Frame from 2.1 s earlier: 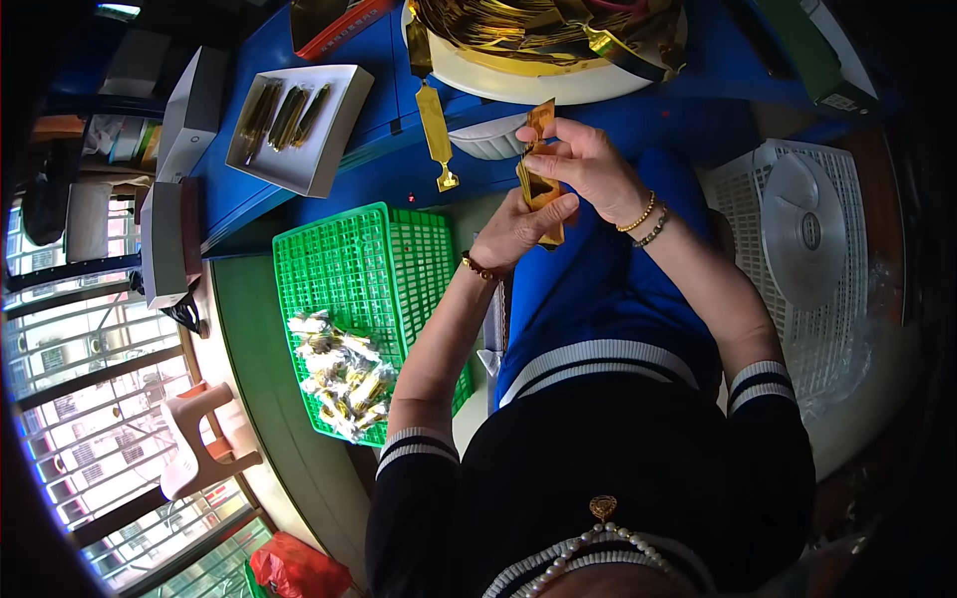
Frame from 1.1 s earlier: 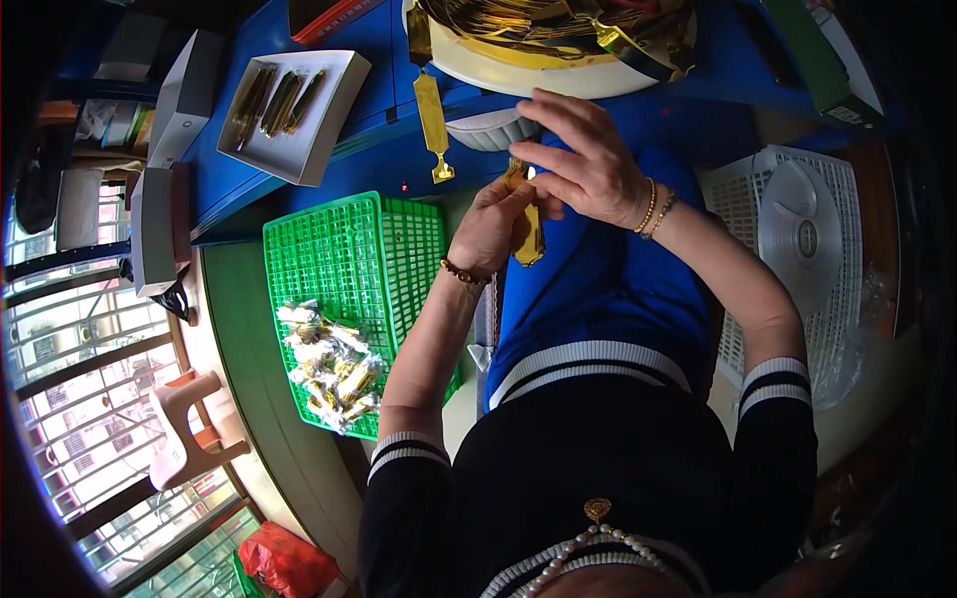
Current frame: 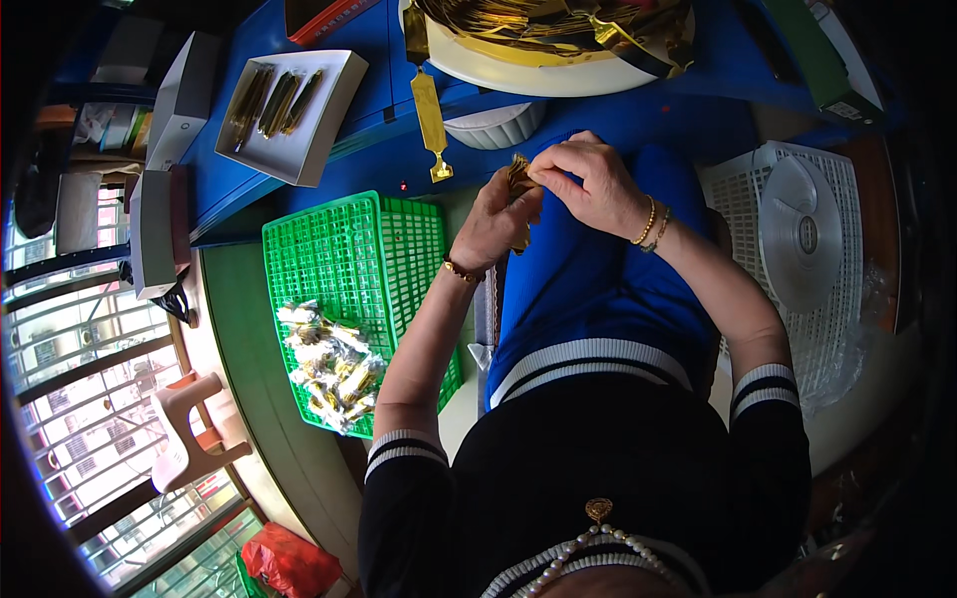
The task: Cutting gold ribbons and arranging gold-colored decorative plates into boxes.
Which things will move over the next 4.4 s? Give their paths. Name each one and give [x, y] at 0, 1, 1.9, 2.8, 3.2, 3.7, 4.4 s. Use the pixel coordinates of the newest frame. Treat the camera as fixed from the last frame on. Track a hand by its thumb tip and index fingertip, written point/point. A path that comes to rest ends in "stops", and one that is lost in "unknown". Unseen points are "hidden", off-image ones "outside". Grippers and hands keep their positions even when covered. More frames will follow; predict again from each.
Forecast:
bundle of gold foil strips: [519, 187] [515, 221] [535, 188] [488, 159] [509, 176] [512, 173] [516, 168]
left hand: [533, 192]/[537, 183] [546, 234]/[527, 179] [542, 194]/[551, 198] [491, 156]/[505, 149] [473, 140]/[491, 129] [453, 137]/[468, 128] [331, 131]/[323, 132]
right hand: [540, 173]/[548, 176] [537, 175]/[547, 172] [541, 185]/[538, 184] [522, 192]/[519, 191] [527, 187]/[525, 194] [510, 181]/[511, 160] [526, 190]/[539, 187]

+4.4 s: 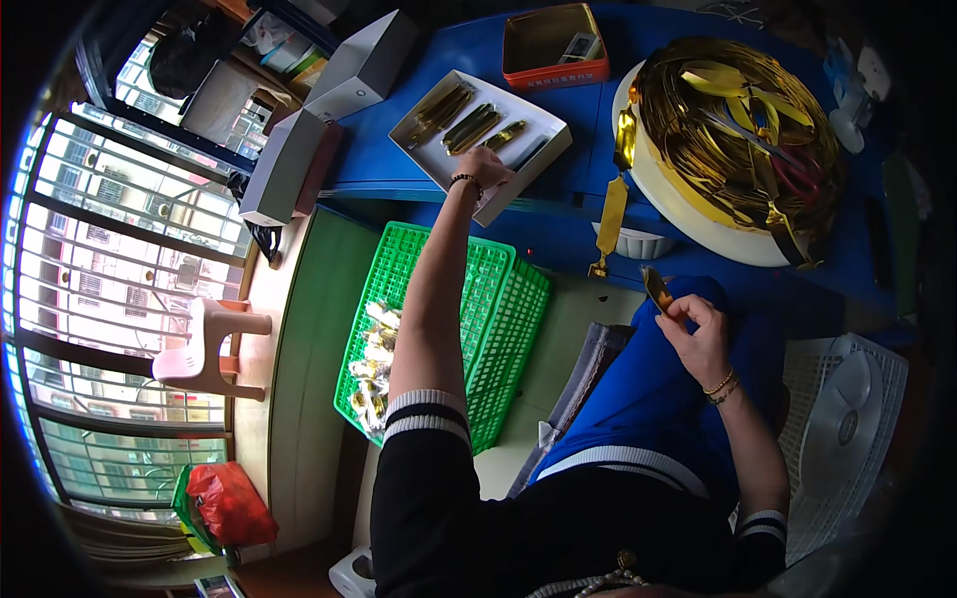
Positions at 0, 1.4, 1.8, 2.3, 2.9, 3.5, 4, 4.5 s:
bundle of gold foil strips: [661, 296] [689, 294] [695, 294] [698, 333] [695, 325] stops
small clear plastic bag: [523, 155] [673, 310] [657, 301] [646, 281] stops
left hand: [504, 179]/[495, 176] [657, 319]/[665, 323] [645, 301]/[650, 306] [642, 271]/[647, 283] [642, 272]/[649, 279] [646, 273]/[653, 282] stops
right hand: [661, 317]/[671, 319] [685, 308]/[685, 305] [693, 320]/[700, 320] [706, 356]/[715, 353] [703, 346]/[711, 346] [702, 344]/[711, 344] [702, 346]/[710, 345] [694, 346]/[704, 347]

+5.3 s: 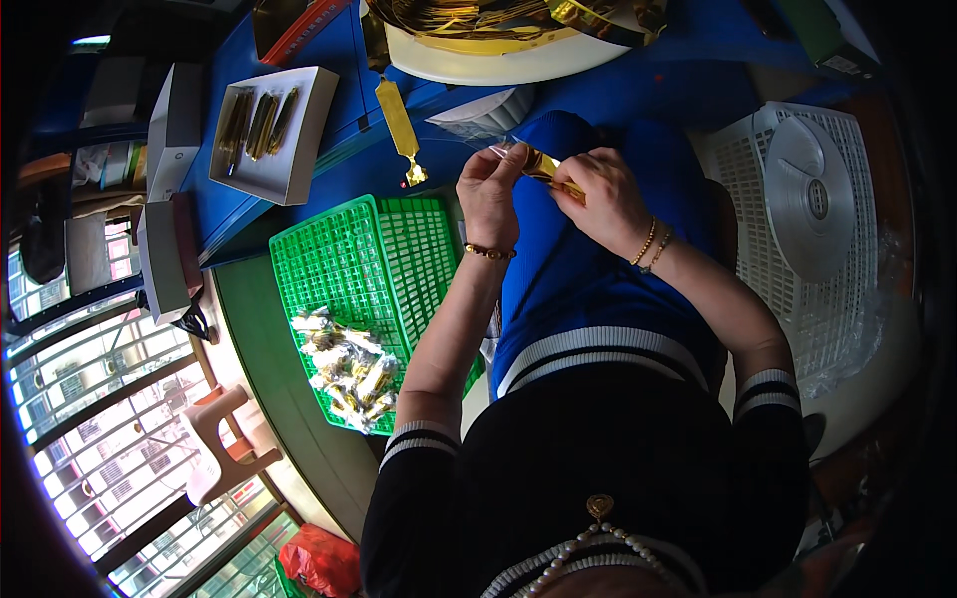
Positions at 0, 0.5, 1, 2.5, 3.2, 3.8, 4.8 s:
bundle of gold foil strips: [546, 169] [545, 162] [538, 166] [509, 170] [378, 109] [278, 117] [281, 121]
small clear plastic bag: [473, 148] [468, 144] [467, 123] [506, 168] [378, 109] [278, 117] [281, 121]
left hand: [517, 148]/[513, 149] [519, 147]/[539, 155] [504, 126]/[528, 123] [513, 163]/[539, 159] [376, 111]/[412, 108] [324, 75]/[315, 79] [157, 82]/[154, 68]
right hand: [557, 189]/[566, 181] [558, 180]/[567, 175] [549, 191]/[550, 167] [550, 199]/[538, 192] [524, 213]/[510, 197] outside [626, 3]/outside

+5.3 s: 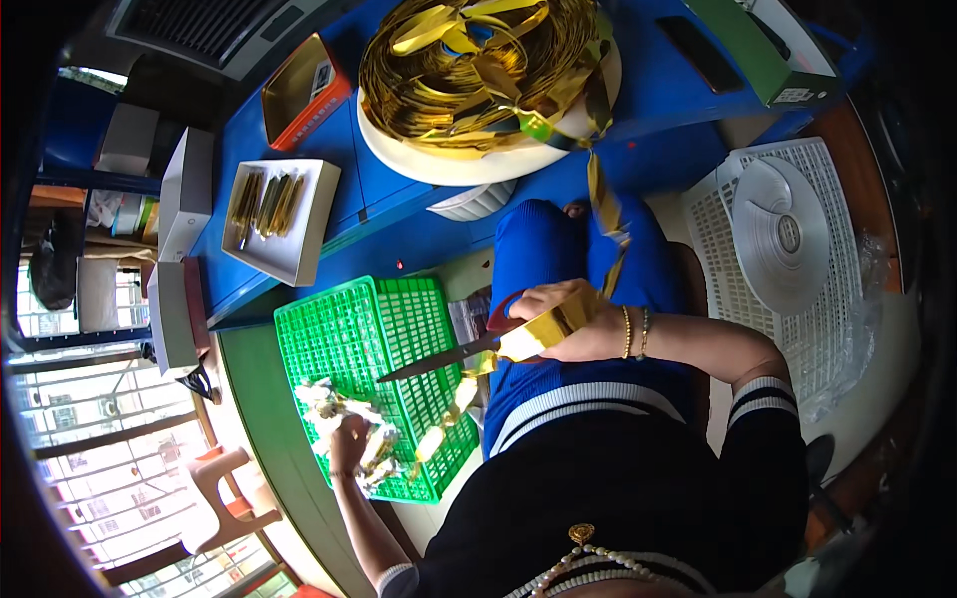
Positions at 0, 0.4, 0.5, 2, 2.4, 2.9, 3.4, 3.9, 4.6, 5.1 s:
red-handled scissors: [471, 348] [461, 414] [461, 422] [495, 296] [479, 292] [461, 175] [477, 80] [500, 74] stops
length of gold ribbon: [531, 336] [543, 335] [534, 304] [394, 287] [393, 289] [376, 282] [345, 265] [366, 259] [436, 241] [369, 241]
left hand: [363, 419]/[358, 415] [459, 241]/[457, 251] [469, 224]/[462, 232] [407, 262]/[420, 268] [409, 267]/[426, 274] [392, 248]/[410, 252] [370, 209]/[393, 208] [363, 205]/[384, 195] [484, 278]/[502, 238] [330, 167]/[369, 179]
right hand: [525, 346]/[525, 317] [509, 396]/[506, 388] [507, 403]/[500, 396] [526, 335]/[527, 319] [508, 327]/[513, 310] [513, 199]/[519, 179] [486, 110]/[483, 74] [438, 284]/[438, 269] [457, 238]/[462, 229] [451, 296]/[443, 248]

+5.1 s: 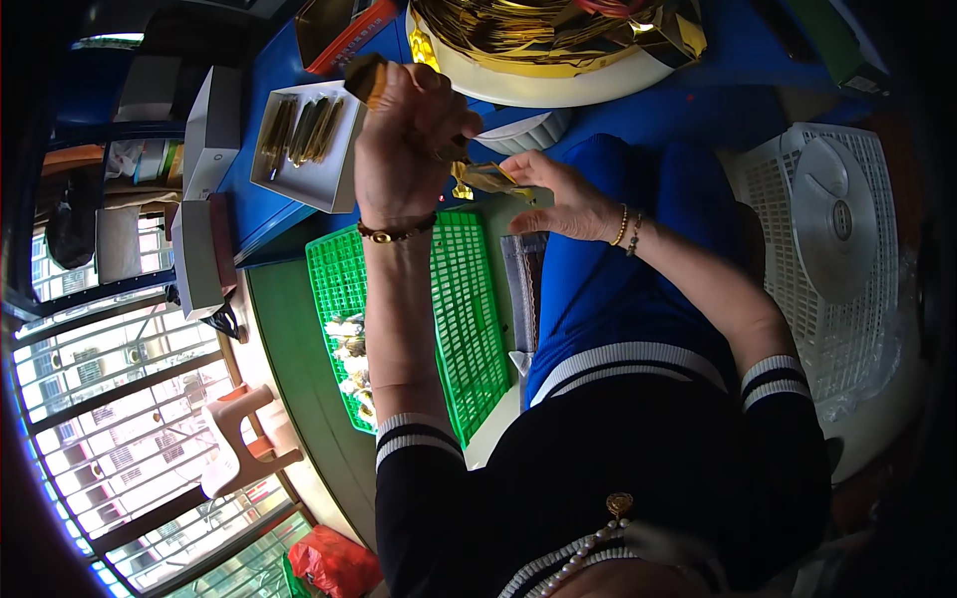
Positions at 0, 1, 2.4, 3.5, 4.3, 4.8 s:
length of gold ribbon: [441, 147] [513, 143] [500, 155] [476, 129] [473, 161] [530, 156]
left hand: [384, 68]/[433, 82] [510, 137]/[561, 144] [521, 150]/[546, 148] [442, 101]/[502, 85] [447, 119]/[474, 122] [551, 157]/[562, 174]
right hand: [514, 228]/[504, 175] [520, 127]/[516, 116] [513, 142]/[501, 127] [508, 155]/[483, 113] [567, 230]/[546, 192] [577, 97]/[543, 122]

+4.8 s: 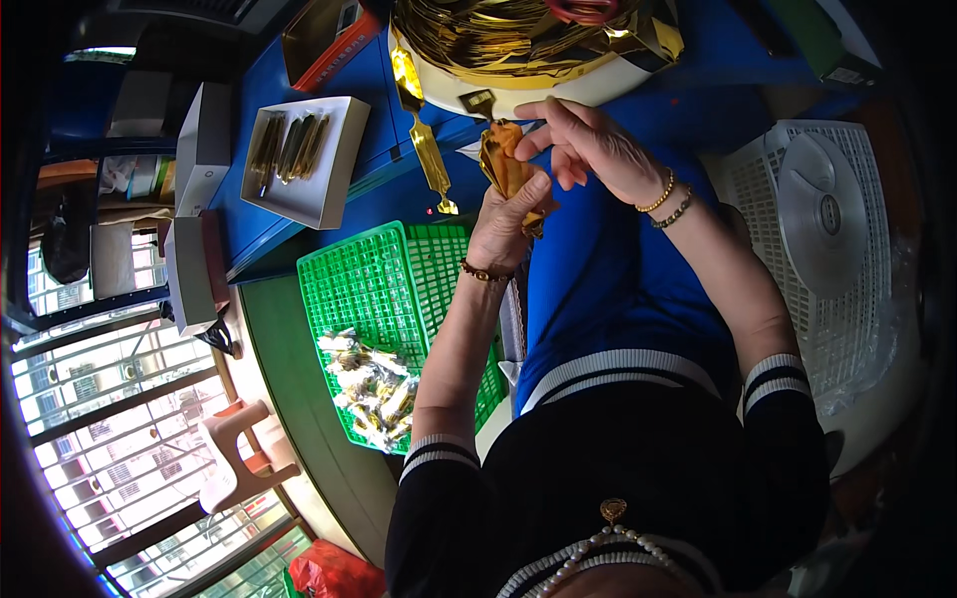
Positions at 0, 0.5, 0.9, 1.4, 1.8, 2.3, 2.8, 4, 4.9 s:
length of gold ribbon: [508, 167] [541, 194] [536, 199] [543, 238] [540, 217] [545, 215] [541, 215] [615, 173] [718, 178]
left hand: [530, 168]/[542, 184] [562, 188]/[571, 214] [542, 193]/[553, 196] [539, 199]/[555, 203] [546, 198]/[557, 200] [553, 194]/[556, 175] [551, 205]/[551, 178] [616, 174]/[623, 181] [725, 180]/[728, 193]
right hand: [551, 107]/[521, 133] [526, 173]/[523, 156] [529, 175]/[527, 137] [532, 203]/[532, 197] [547, 193]/[536, 172] [556, 193]/[553, 186] [551, 203]/[548, 187] [624, 145]/[632, 101] unknown

